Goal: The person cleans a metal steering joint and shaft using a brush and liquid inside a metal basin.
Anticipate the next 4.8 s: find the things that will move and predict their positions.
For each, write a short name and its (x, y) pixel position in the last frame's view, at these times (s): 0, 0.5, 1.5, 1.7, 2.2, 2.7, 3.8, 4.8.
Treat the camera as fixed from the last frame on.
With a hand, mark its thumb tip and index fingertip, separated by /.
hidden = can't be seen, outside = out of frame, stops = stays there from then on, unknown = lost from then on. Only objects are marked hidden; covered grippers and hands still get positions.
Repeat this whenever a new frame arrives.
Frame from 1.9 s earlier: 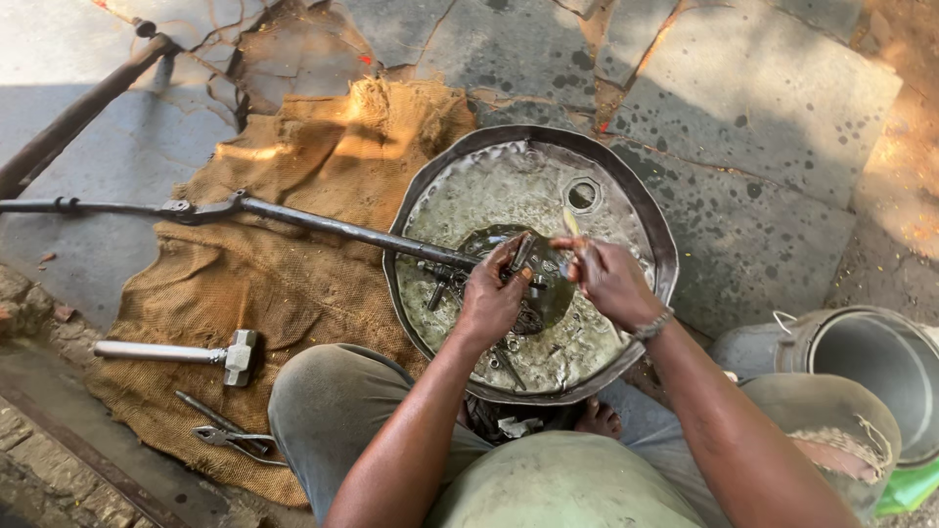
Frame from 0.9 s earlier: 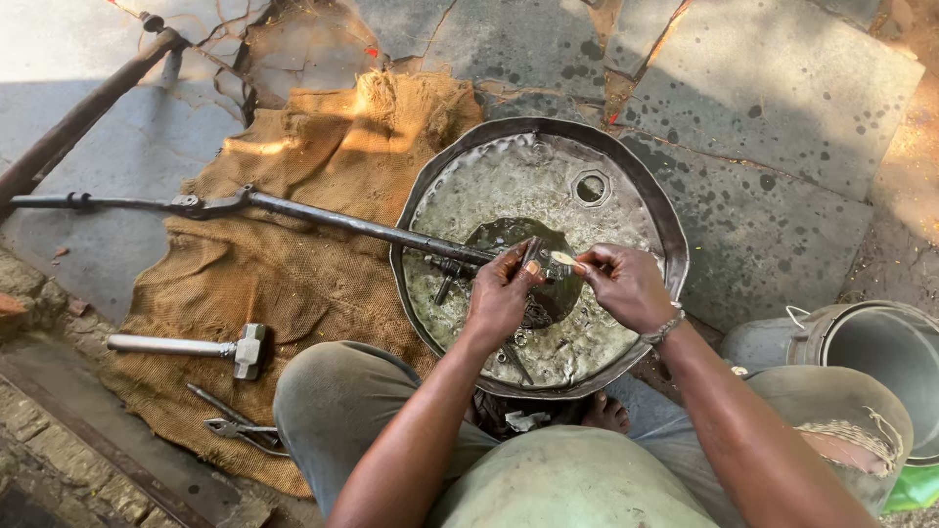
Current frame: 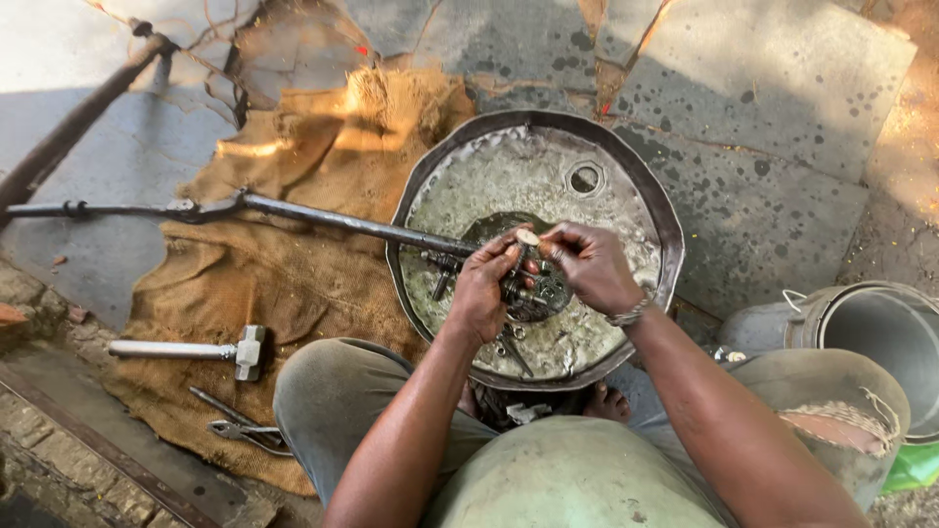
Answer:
small metal steering joint: (515, 273) (507, 267) (515, 266) (520, 278) (524, 273) (528, 281) (529, 272) (538, 276)
small pale cleaning brush: (536, 241) (545, 246) (561, 228) (530, 247) (563, 242) (544, 244) (575, 258) (566, 258)
left hand: (511, 250)/(523, 228) (500, 247)/(514, 228) (507, 256)/(513, 233) (513, 258)/(521, 233) (514, 251)/(523, 228) (519, 253)/(531, 232) (521, 253)/(531, 231) (542, 274)/(538, 237)
right hand: (556, 250)/(544, 244) (560, 254)/(553, 251) (578, 237)/(571, 236) (552, 248)/(544, 246) (573, 245)/(568, 245) (567, 245)/(560, 244) (585, 266)/(582, 269) (579, 257)/(573, 263)

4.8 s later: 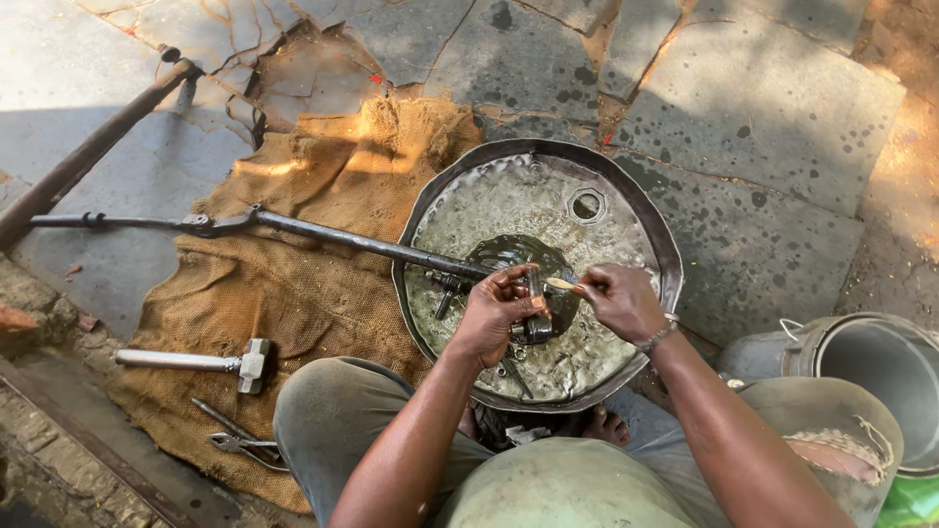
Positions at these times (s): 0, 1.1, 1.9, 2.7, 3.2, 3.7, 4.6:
small metal steering joint: (537, 304) (526, 289) (507, 286) (519, 300) (518, 288) stops
small pale cleaning brush: (566, 286) (561, 280) (585, 260) (547, 269) (561, 273) (545, 261) (557, 286)
left hand: (542, 302)/(538, 266) (520, 290)/(527, 274) (515, 301)/(505, 275) (522, 279)/(527, 255) (516, 273)/(526, 244) stops
right hand: (579, 286)/(574, 291) (574, 289)/(574, 293) (598, 278)/(591, 275) (559, 275)/(555, 275) (571, 285)/(564, 284) (568, 278)/(557, 273) (576, 284)/(567, 288)

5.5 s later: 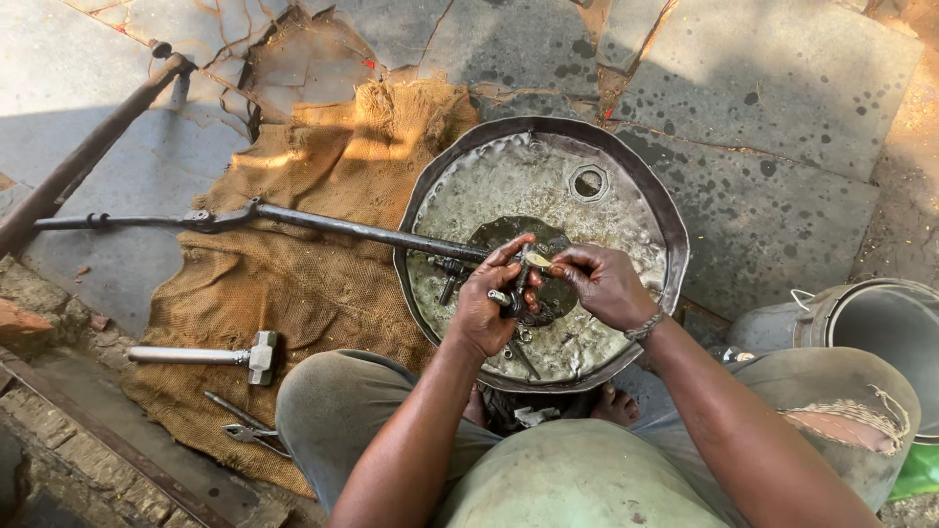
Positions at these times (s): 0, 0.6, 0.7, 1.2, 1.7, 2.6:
small metal steering joint: (516, 287) (515, 286) (520, 284) (505, 268) (500, 266) (527, 288)
small pale cleaning brush: (541, 263) (548, 272) (526, 283) (547, 292) (522, 257) (527, 252)
left hand: (513, 269)/(527, 238) (493, 252)/(528, 248) (492, 248)/(523, 249) (472, 240)/(502, 230) (472, 239)/(492, 220) (519, 264)/(521, 247)
right hand: (565, 272)/(559, 273) (560, 286)/(558, 286) (548, 288)/(547, 290) (560, 290)/(564, 296) (540, 272)/(529, 260) (553, 257)/(543, 255)

